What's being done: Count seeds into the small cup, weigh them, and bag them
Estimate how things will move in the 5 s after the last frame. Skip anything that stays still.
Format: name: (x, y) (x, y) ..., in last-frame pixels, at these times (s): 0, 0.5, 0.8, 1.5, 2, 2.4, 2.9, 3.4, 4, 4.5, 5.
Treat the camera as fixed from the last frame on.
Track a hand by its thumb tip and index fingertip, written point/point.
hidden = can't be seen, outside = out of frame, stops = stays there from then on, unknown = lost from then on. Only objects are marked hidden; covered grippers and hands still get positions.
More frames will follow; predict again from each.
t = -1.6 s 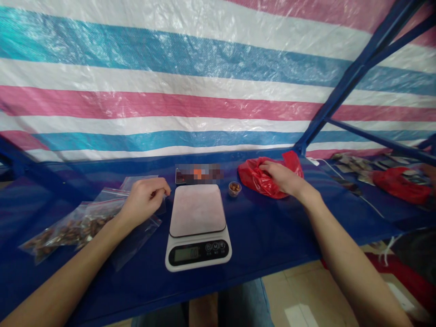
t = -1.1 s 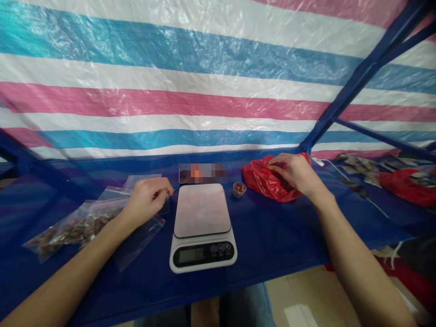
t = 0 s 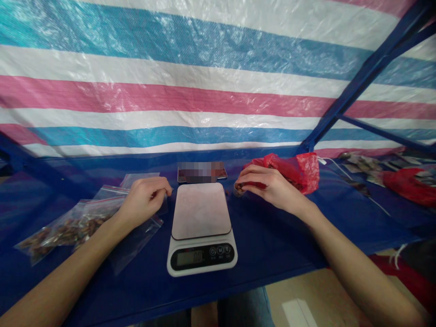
small clear plastic cup: (239, 190) (239, 190) (240, 186) (205, 199) stops
right hand: (242, 187)/(235, 187) (245, 181)/(239, 176) (241, 191)/(233, 172) (209, 201)/(199, 177) (227, 180)/(221, 182) (230, 178)/(226, 181) (235, 178)/(232, 185) (218, 187)/(214, 191) (243, 268)/(228, 251) (254, 194)/(254, 207) (237, 175)/(252, 180)

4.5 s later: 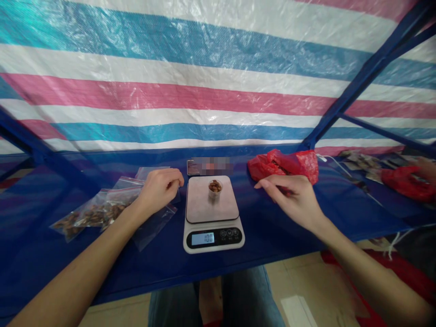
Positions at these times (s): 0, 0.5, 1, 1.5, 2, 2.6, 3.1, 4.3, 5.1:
small clear zip bag: (153, 226) (153, 226) (153, 226) (153, 226) (153, 226) (153, 226) (153, 226) (152, 220) (150, 235)
left hand: (176, 179)/(182, 188) (175, 179)/(181, 185) (176, 182)/(183, 188) (175, 180)/(182, 187) (173, 178)/(180, 185) (168, 176)/(174, 180) (170, 177)/(174, 182) (156, 228)/(160, 220) (164, 279)/(163, 238)
right hand: (261, 183)/(261, 195) (244, 168)/(259, 172) (248, 178)/(260, 179) (255, 175)/(266, 174) (249, 176)/(259, 174) (247, 177)/(255, 178) (247, 177)/(255, 178) (247, 176)/(257, 178) (249, 177)/(259, 179)

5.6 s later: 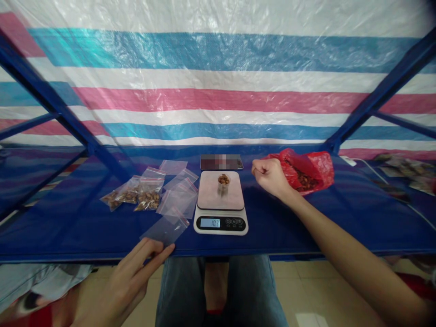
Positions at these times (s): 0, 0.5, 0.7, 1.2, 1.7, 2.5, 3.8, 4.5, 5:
small clear zip bag: (166, 230) (151, 214) (183, 171) (209, 152) (211, 153) (216, 159) (218, 152) (218, 152) (213, 152)
left hand: (142, 268)/(173, 244) (120, 208)/(130, 197) (176, 149)/(180, 140) (200, 139)/(201, 139) (197, 138)/(199, 133) (217, 146)/(215, 156) (215, 154)/(218, 148) (207, 150)/(209, 154) (217, 161)/(213, 140)
right hand: (257, 174)/(267, 176) (270, 159)/(278, 165) (226, 170)/(221, 148) (221, 139)/(216, 151) (219, 149)/(223, 153) (212, 151)/(213, 159) (214, 147)/(215, 156) (223, 150)/(224, 155) (219, 145)/(231, 143)

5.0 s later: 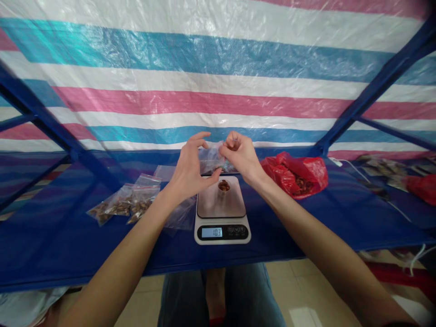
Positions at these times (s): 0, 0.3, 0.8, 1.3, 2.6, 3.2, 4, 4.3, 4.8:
small clear plastic cup: (223, 188) (223, 188) (223, 188) (223, 188) (223, 188) (224, 188) (215, 170) (215, 167) (204, 163)
small clear zip bag: (213, 158) (212, 158) (212, 161) (205, 169) (203, 171) (206, 175) (206, 176) (205, 173) (201, 169)
left hand: (218, 167)/(214, 146) (205, 159)/(214, 142) (205, 160)/(214, 154) (205, 164)/(212, 159) (207, 167)/(206, 168) (208, 171)/(207, 174) (207, 173)/(208, 170) (205, 172)/(206, 169) (208, 169)/(207, 166)
right hand: (220, 150)/(232, 149) (210, 152)/(220, 153) (218, 159)/(205, 166) (220, 171)/(202, 173) (227, 196)/(226, 178) (224, 198)/(222, 182) (215, 177)/(212, 168) (212, 174)/(211, 169) (213, 160)/(206, 165)

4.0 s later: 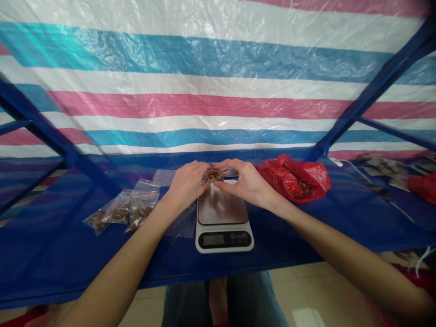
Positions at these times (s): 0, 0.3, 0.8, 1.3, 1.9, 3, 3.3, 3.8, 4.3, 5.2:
small clear plastic cup: (215, 175) (215, 172) (204, 168) (216, 151) (256, 190) (257, 188) (257, 188) (257, 188) hidden hidden
small clear zip bag: (206, 180) (205, 177) (201, 174) (197, 168) (195, 166) (189, 167) (190, 168) (207, 174) (214, 173) (211, 169)
left hand: (207, 177)/(208, 174) (205, 176)/(206, 173) (208, 173)/(207, 170) (212, 165)/(206, 163) (207, 156)/(198, 156) (198, 155)/(186, 158) (198, 156)/(187, 159) (216, 163)/(208, 162) (209, 156)/(211, 172) (203, 152)/(204, 160)
right hand: (216, 182)/(213, 173) (212, 179)/(211, 173) (213, 165)/(206, 170) (215, 154)/(206, 148) (253, 195)/(258, 195) (284, 144)/(286, 138) (286, 143)/(291, 138) (240, 161)/(237, 160) (219, 161)/(222, 169) (223, 154)/(224, 161)

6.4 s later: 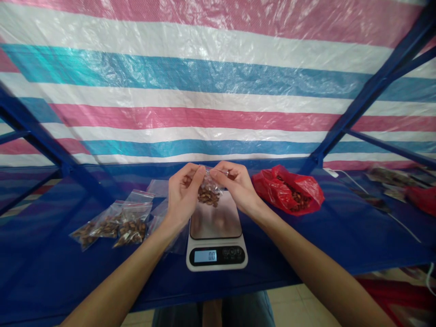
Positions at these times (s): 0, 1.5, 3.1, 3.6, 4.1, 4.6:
small clear zip bag: (208, 187) (211, 192) (148, 227) (148, 227) hidden hidden
left hand: (205, 167)/(206, 176) (214, 177)/(212, 183) (173, 170)/(180, 172) (172, 180)/(181, 185) (179, 186)/(186, 193) (182, 188)/(189, 197)
right hand: (210, 171)/(213, 180) (210, 183)/(216, 187) (300, 198)/(297, 203) (279, 180)/(264, 172) (278, 181)/(263, 172) (280, 175)/(270, 173)

